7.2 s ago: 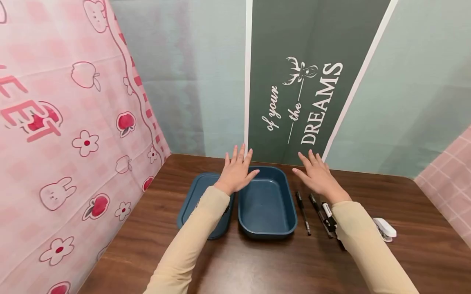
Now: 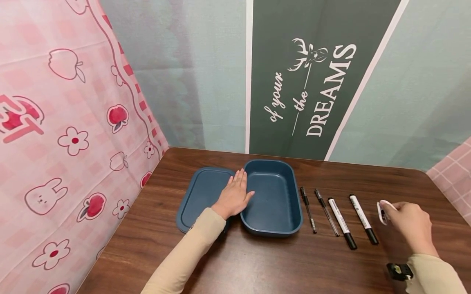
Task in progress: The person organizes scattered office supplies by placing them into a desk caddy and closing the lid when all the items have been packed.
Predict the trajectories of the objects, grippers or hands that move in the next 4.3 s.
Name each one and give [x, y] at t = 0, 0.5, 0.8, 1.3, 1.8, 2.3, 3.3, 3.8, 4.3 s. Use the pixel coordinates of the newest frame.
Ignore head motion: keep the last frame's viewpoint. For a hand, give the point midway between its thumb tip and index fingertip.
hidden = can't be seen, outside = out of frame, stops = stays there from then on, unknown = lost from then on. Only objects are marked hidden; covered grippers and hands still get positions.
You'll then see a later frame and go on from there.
small white stapler: [384, 211] [382, 207] [379, 205] [374, 202] [368, 200] [357, 195] [351, 193] [346, 191] [340, 189]
right hand: [394, 209] [394, 202] [391, 202] [385, 198] [378, 196] [365, 192] [360, 188] [355, 187] [349, 185]

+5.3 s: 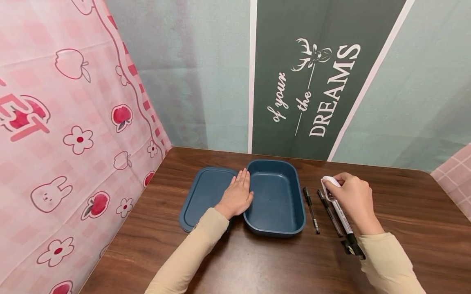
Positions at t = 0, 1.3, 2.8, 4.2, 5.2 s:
small white stapler: [329, 187] [312, 184] [285, 183] [270, 178] [258, 179]
right hand: [337, 182] [319, 179] [291, 178] [274, 175] [263, 179]

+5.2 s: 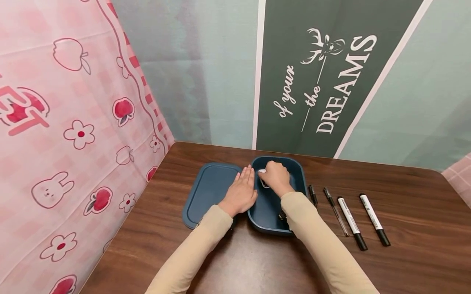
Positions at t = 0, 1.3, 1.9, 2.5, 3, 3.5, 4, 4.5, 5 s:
right hand: [268, 176] [268, 179] [267, 180] [270, 176] [276, 174] [276, 170] [277, 168] [278, 166] [279, 164]

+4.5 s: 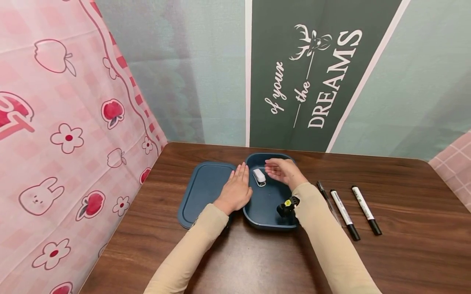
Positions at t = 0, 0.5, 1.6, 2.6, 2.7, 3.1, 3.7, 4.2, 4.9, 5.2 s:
right hand: [271, 162] [272, 161] [289, 159] [302, 164] [304, 165] [313, 170] [327, 176] [344, 179] [365, 193] [367, 196]

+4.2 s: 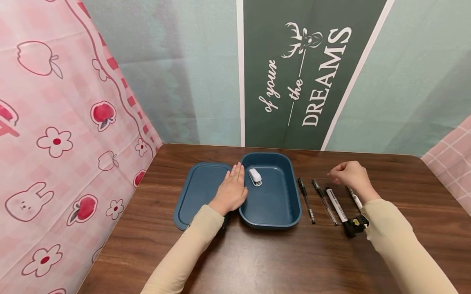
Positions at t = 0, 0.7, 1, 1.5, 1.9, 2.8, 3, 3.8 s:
right hand: [338, 176] [359, 190] [362, 192] [368, 195] [365, 198] stops

